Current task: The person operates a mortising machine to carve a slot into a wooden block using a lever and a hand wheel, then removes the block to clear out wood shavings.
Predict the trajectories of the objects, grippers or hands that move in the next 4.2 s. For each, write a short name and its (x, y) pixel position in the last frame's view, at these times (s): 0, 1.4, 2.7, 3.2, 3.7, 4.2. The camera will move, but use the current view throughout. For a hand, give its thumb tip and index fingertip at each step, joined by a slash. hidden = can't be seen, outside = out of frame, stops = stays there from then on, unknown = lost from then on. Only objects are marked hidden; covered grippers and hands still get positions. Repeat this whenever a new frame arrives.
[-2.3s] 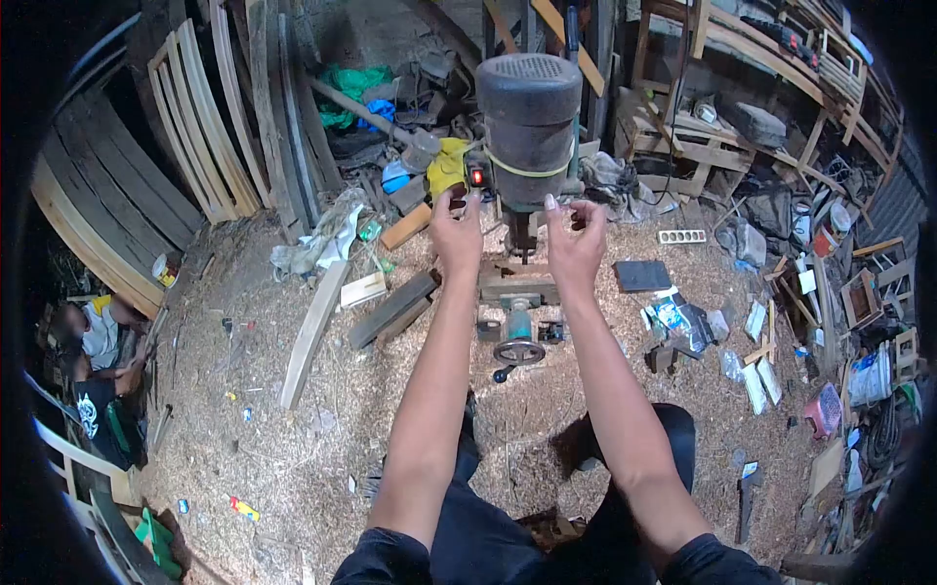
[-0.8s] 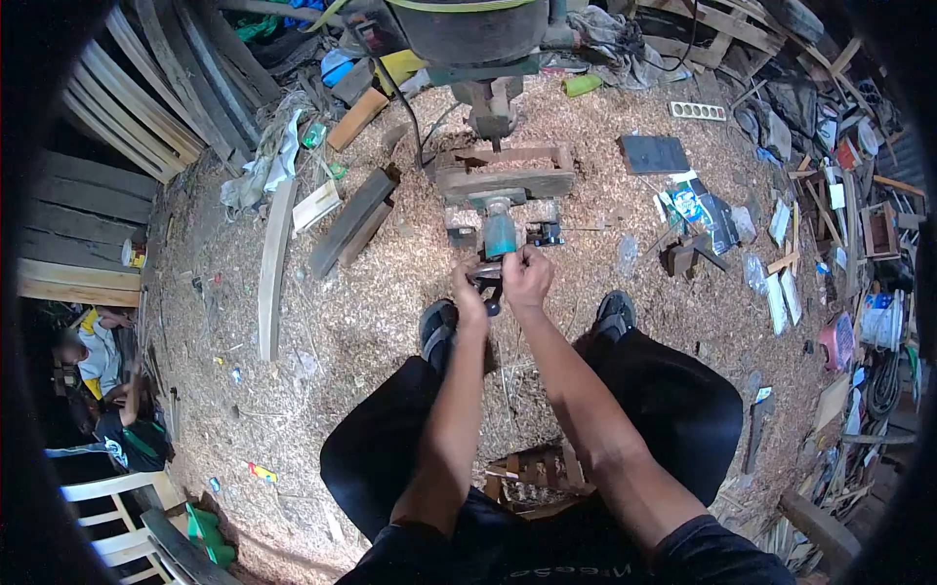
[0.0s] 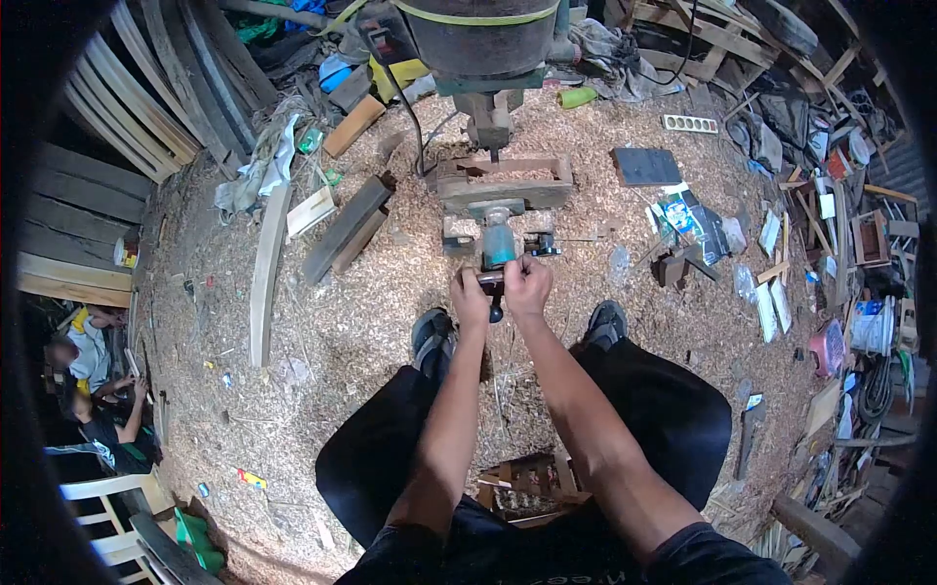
left hand: (468, 268)/(477, 274) (471, 239)/(476, 219) (454, 274)/(470, 277) (455, 275)/(466, 266) (462, 271)/(478, 268) (470, 273)/(476, 273)
right hand: (511, 258)/(514, 272) (547, 265)/(562, 267) (531, 272)/(543, 286) (523, 269)/(547, 268) (526, 259)/(547, 259) (527, 260)/(527, 265)

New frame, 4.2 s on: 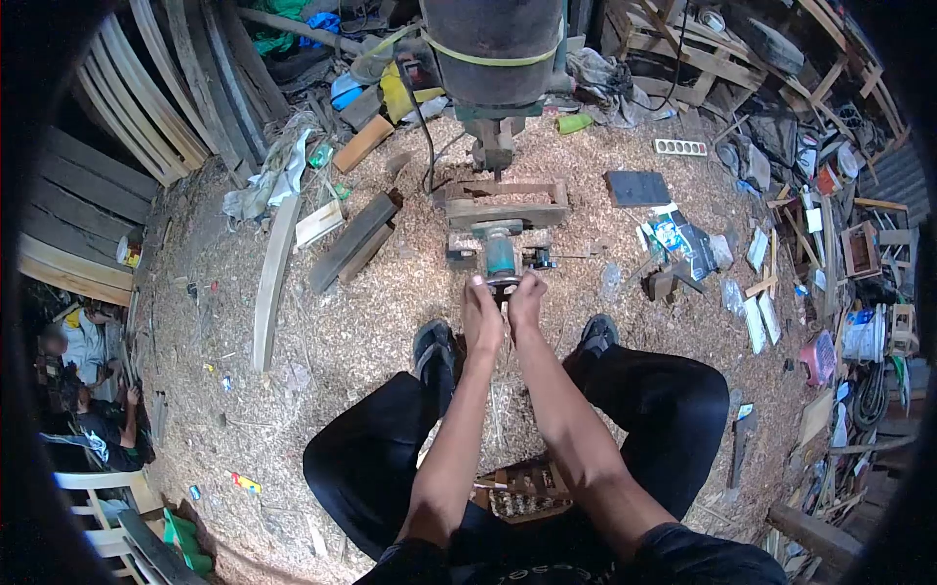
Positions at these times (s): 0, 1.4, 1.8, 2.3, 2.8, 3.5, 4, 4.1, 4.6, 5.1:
slotted wooden block: (507, 205) (601, 286) (561, 374) (568, 338) (553, 317) (527, 328) (498, 327) (494, 330) (483, 345) (492, 354)
metal clamp hand wheel: (502, 285) hidden (514, 318) stops
left hand: (474, 278)/(479, 280) (563, 263)/(538, 236) (501, 340)/(498, 344) (496, 326)/(499, 318) (469, 339)/(437, 271) (454, 324)/(449, 283) (417, 327)/(429, 276) (417, 321)/(422, 273) (424, 336)/(430, 288) (434, 341)/(451, 293)
right hand: (525, 271)/(525, 277) (653, 254)/(648, 267) (614, 328)/(606, 338) (625, 290)/(637, 286) (627, 321)/(661, 248) (595, 341)/(594, 281) (595, 333)/(554, 307) (588, 330)/(541, 311) (548, 339)/(519, 328) (530, 350)/(494, 335)

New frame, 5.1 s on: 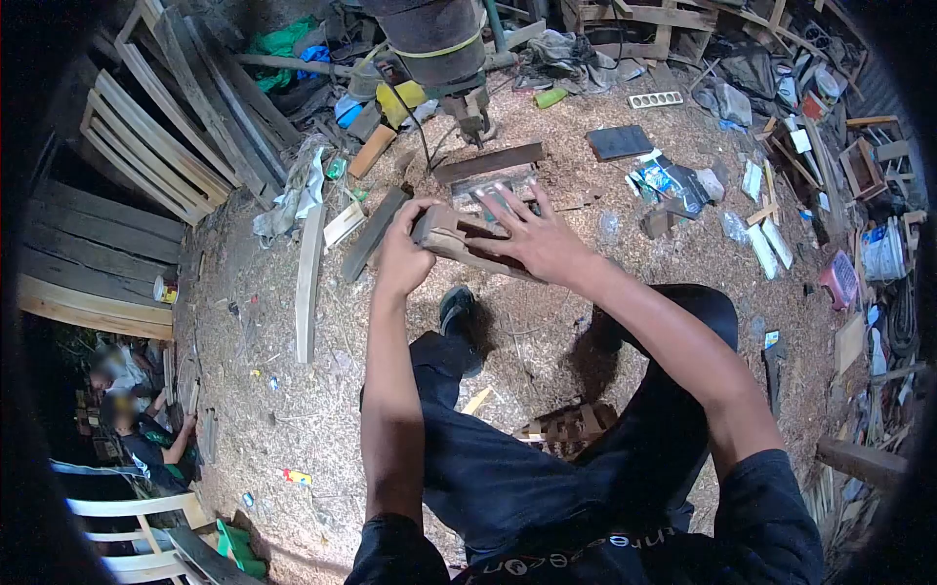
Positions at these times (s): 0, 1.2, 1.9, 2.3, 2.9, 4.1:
slotted wooden block: (471, 243) (471, 199) (499, 172) (474, 188) (508, 217) (506, 245)
left hand: (432, 250)/(437, 208) (434, 237)/(402, 203) (495, 242)/(425, 174) (462, 225)/(424, 199) (488, 242)/(479, 232) (474, 262)/(475, 253)
right hand: (509, 250)/(480, 243) (533, 186)/(538, 180) (562, 176)/(561, 151) (546, 195)/(557, 189) (546, 150)/(578, 135) (571, 248)/(546, 168)

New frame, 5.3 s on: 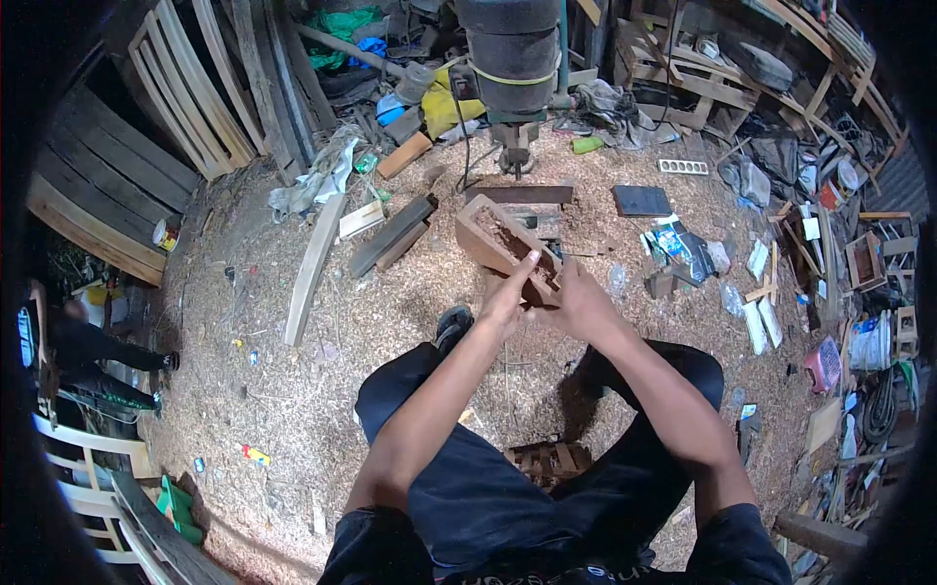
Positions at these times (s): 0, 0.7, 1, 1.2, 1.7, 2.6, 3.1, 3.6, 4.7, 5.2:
slotted wooden block: (511, 250) (556, 199) (594, 196) (585, 201) (578, 205) (537, 198) (527, 199) (515, 200) stops
left hand: (534, 253)/(520, 251) (520, 216)/(510, 204) (511, 219)/(507, 209) (506, 218)/(504, 213) (519, 214)/(513, 198) (502, 203)/(488, 197) (482, 204)/(473, 189) (473, 206)/(466, 194) (498, 263)/(495, 258) (500, 244)/(505, 254)
right hand: (536, 312)/(557, 264) (601, 208)/(592, 173) (627, 214)/(624, 179) (619, 216)/(615, 183) (606, 219)/(607, 188) (566, 208)/(574, 178) (549, 206)/(570, 177) (543, 205)/(562, 178) (545, 244)/(555, 236) (535, 247)/(532, 258)

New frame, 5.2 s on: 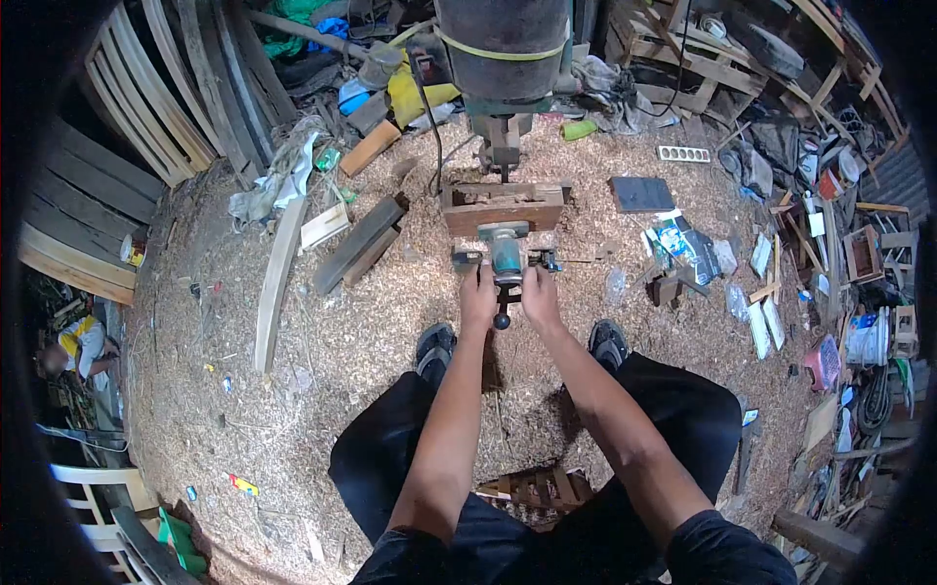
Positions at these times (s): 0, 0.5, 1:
left hand: (484, 264)/(491, 274) (501, 261)/(498, 269) (475, 254)/(465, 254)
right hand: (528, 266)/(524, 278) (542, 274)/(522, 277) (533, 255)/(525, 238)

